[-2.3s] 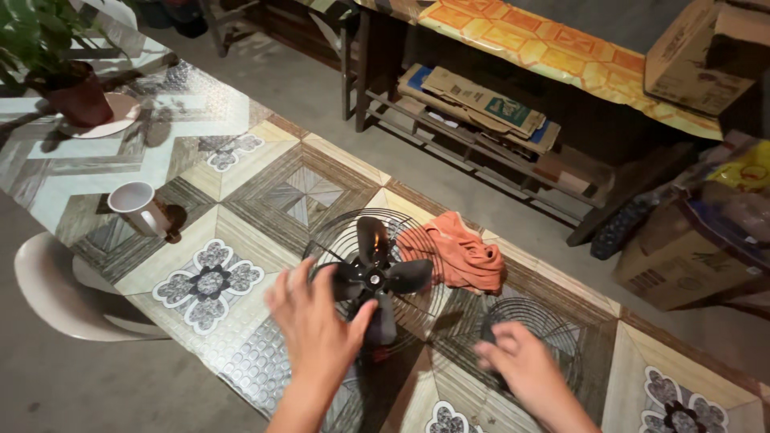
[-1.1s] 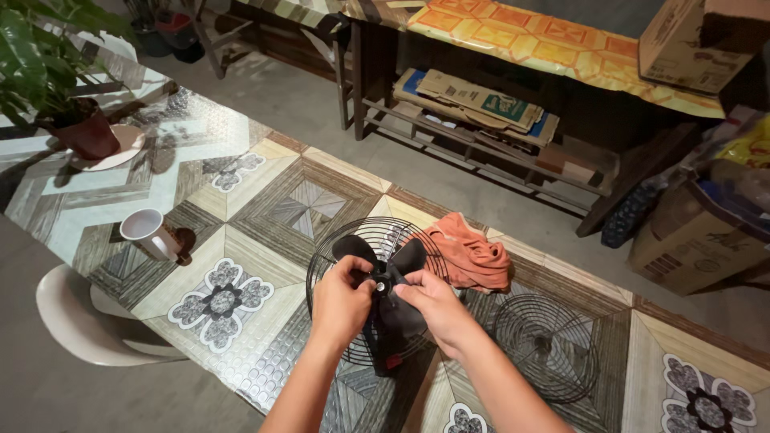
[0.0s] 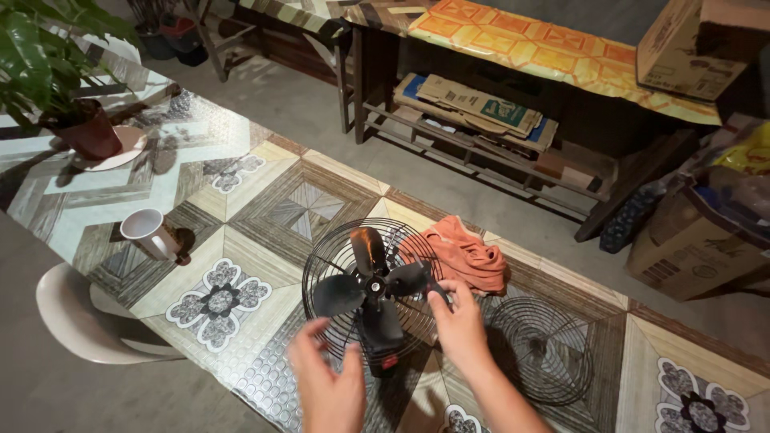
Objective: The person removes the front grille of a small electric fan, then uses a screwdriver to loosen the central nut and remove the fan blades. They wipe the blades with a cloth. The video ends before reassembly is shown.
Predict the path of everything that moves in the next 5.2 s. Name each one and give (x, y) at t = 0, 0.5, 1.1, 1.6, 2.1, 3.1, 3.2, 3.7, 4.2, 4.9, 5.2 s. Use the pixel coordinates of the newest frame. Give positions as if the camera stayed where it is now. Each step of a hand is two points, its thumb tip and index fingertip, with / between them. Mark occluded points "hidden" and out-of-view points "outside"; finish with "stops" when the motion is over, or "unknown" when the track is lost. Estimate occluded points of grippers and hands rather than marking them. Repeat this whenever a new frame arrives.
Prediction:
dark-handled screwdriver: (432, 283) (436, 266) (389, 267) (390, 269) (392, 273) (391, 254) (397, 255) (396, 263) (395, 267) stops
left hand: (354, 343)/(324, 321) (375, 275)/(331, 235) (374, 274)/(336, 227) (372, 278)/(330, 234) (375, 289)/(340, 234) (368, 300)/(352, 260) (377, 312)/(353, 291) (367, 281)/(346, 275) (364, 277)/(336, 264) (369, 275)/(361, 263) (367, 276)/(354, 261)
right hand: (431, 294)/(436, 288) (429, 274)/(436, 271) (389, 284)/(392, 280) (398, 284)/(396, 279) (402, 283)/(397, 281) (390, 261)/(398, 249) (394, 261)/(401, 254) (402, 268)/(398, 271) (405, 270)/(401, 272) (402, 275)/(395, 276) (403, 275)/(397, 277)

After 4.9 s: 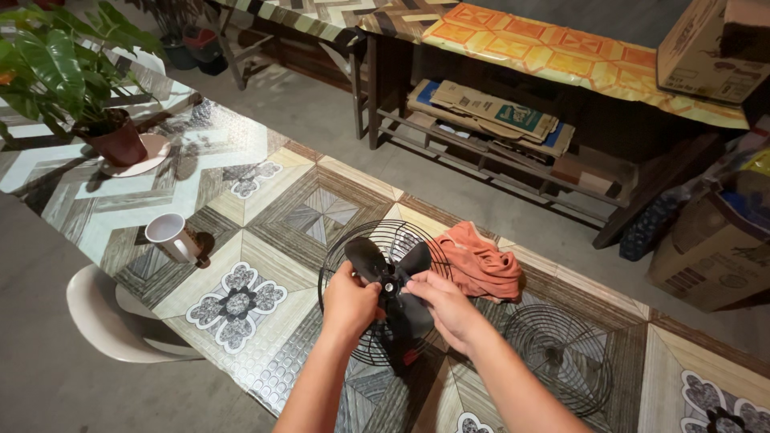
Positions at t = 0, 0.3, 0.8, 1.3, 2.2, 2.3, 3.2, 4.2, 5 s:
small black electric fan: (389, 289) (389, 290) (393, 289) (394, 291) (389, 284) (391, 288) (351, 346) (361, 353) (360, 357)
dark-handled screwdriver: (404, 279) (404, 279) (419, 272) (461, 296) (439, 296) (440, 293) (371, 287) (376, 325) (368, 352)
left hand: (380, 283)/(371, 271) (377, 284)/(365, 269) (381, 290)/(353, 272) (370, 287)/(392, 259) (327, 295)/(322, 258) (330, 301)/(322, 262) (309, 401)/(297, 391) (306, 403)/(289, 385) (327, 358)/(328, 359)
right hand: (412, 283)/(405, 284) (413, 283)/(407, 285) (430, 287)/(428, 288) (462, 308)/(470, 308) (441, 306)/(439, 305) (443, 303)/(441, 304) (372, 294)/(379, 289) (376, 333)/(383, 324) (371, 363)/(380, 353)

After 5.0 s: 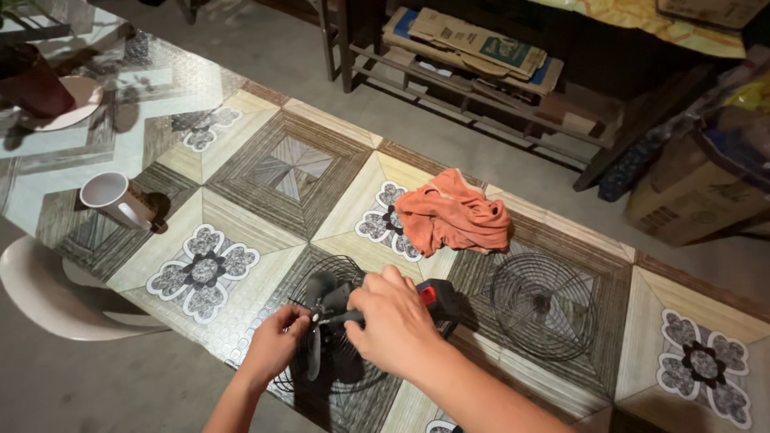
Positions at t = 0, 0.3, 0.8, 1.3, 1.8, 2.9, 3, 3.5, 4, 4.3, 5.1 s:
small black electric fan: (338, 319) (336, 322) (328, 323) (338, 322) (338, 322) (330, 329) (328, 326) (330, 324) (337, 313) (344, 314) (372, 328)
dark-handled screwdriver: (345, 316) (338, 329) (334, 323) (347, 310) (348, 310) (336, 334) (333, 334) (332, 338) hidden hidden hidden
left hand: (305, 320)/(307, 320) (312, 317)/(314, 318) (314, 322)/(304, 312) (314, 342)/(313, 310) (315, 338)/(313, 309) (311, 318)/(318, 321) (310, 315)/(319, 322) (317, 312)/(318, 326) (317, 313)/(321, 325) (316, 323)/(315, 330) (336, 338)/(342, 351)
right hand: (349, 328)/(358, 316) (341, 336)/(351, 324) (335, 335)/(346, 320) (349, 319)/(358, 305) (351, 319)/(359, 306) (333, 343)/(345, 333) (331, 343)/(342, 334) (333, 349)/(337, 336) (333, 350)/(332, 329) (341, 372)/(339, 352) (370, 378)/(369, 371)

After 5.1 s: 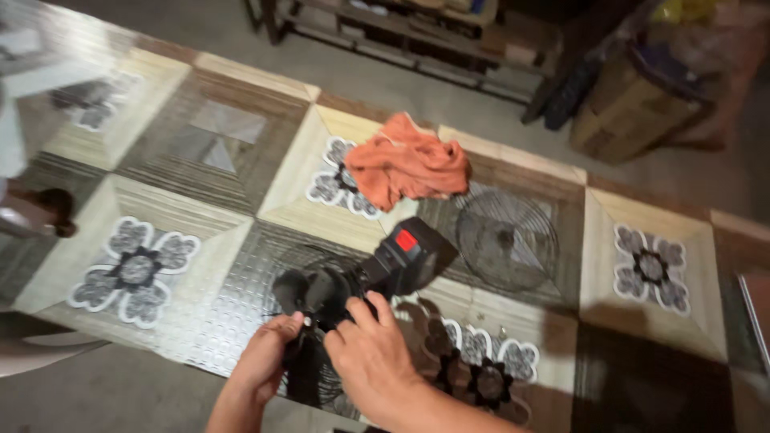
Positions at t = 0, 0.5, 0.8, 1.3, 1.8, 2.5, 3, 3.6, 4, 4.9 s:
small black electric fan: (336, 301) (326, 284) (289, 263) (291, 259) (294, 259) (296, 259) (304, 260) (261, 228) (297, 210) (290, 196)
dark-handled screwdriver: hidden hidden hidden (297, 274) (302, 281) (304, 280) (390, 255) (436, 260) (496, 275) (557, 326)
left hand: (300, 316)/(307, 329) (291, 296)/(298, 306) (266, 275)/(277, 281) (274, 276)/(278, 284) (274, 276)/(279, 284) (277, 277)/(277, 276) (263, 305)/(267, 306) (174, 209)/(177, 205) (236, 148)/(245, 139) (261, 112)/(274, 107)
right hand: (337, 352)/(335, 345) (336, 319)/(321, 306) (313, 276)/(313, 273) (314, 284)/(322, 277) (328, 296)/(320, 279) (326, 290)/(321, 279) (389, 263)/(395, 256) (434, 267)/(435, 258) (495, 282)/(499, 273) (555, 331)/(563, 319)

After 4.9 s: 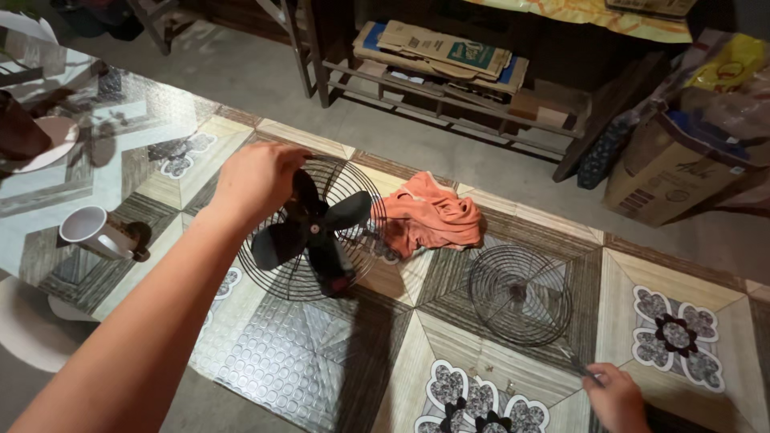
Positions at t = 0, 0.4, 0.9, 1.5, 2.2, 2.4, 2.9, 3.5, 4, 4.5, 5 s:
small black electric fan: (314, 230) (308, 212) (300, 207) (302, 204) stops
orange cloth: (430, 216) (430, 216) (430, 216) (410, 207) (356, 250) (334, 241) (344, 262) (355, 283) (349, 281) (337, 273) (338, 263)
left hand: (292, 160)/(303, 155) (281, 146)/(295, 140) (268, 141)/(277, 132) (306, 266)/(295, 252) (316, 224)/(319, 225) (309, 221)/(317, 228) (296, 218)/(322, 223) (292, 219)/(316, 216) stops
right hand: (580, 373)/(589, 361) (576, 380)/(584, 366) (558, 332)/(570, 310) (431, 234)/(438, 235) (376, 199)/(381, 186) (335, 204)/(336, 183) (330, 228)/(328, 218) (367, 221)/(356, 228) (340, 230)/(341, 235) (319, 212)/(314, 217) (337, 192)/(329, 192)

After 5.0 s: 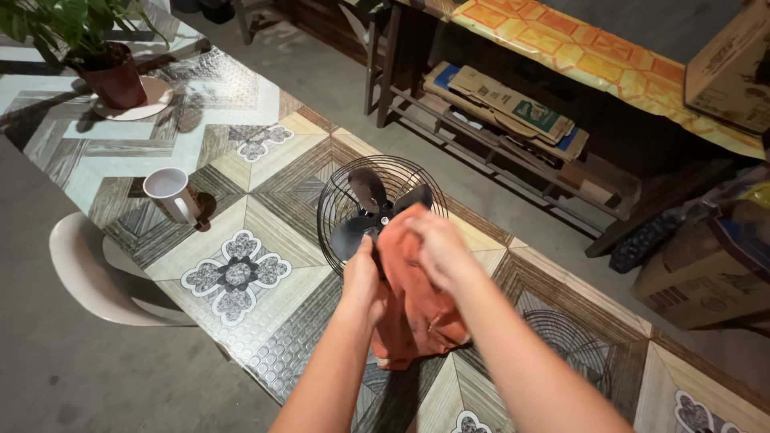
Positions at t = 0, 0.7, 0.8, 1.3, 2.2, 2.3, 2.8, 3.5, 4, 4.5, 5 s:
orange cloth: (414, 292) (425, 299) (418, 291) (423, 300) (422, 301) (422, 296) (413, 296) (428, 327) (397, 302) (411, 311) (390, 316)
left hand: (367, 240)/(390, 239) (365, 238)/(386, 240) (366, 239)/(389, 239) (364, 240)/(385, 241) (364, 239)/(385, 240) (365, 236)/(387, 240) (364, 239)/(385, 245) (358, 232)/(376, 242) (360, 232)/(377, 244) (358, 234)/(374, 242) (360, 234)/(372, 250)
right hand: (415, 222)/(407, 220) (457, 219)/(447, 212) (417, 222)/(411, 220) (440, 237)/(434, 235) (436, 234)/(429, 232) (447, 221)/(435, 219) (394, 260)/(405, 261) (436, 289)/(433, 292) (386, 234)/(381, 237) (431, 247)/(429, 260) (383, 259)/(380, 267)

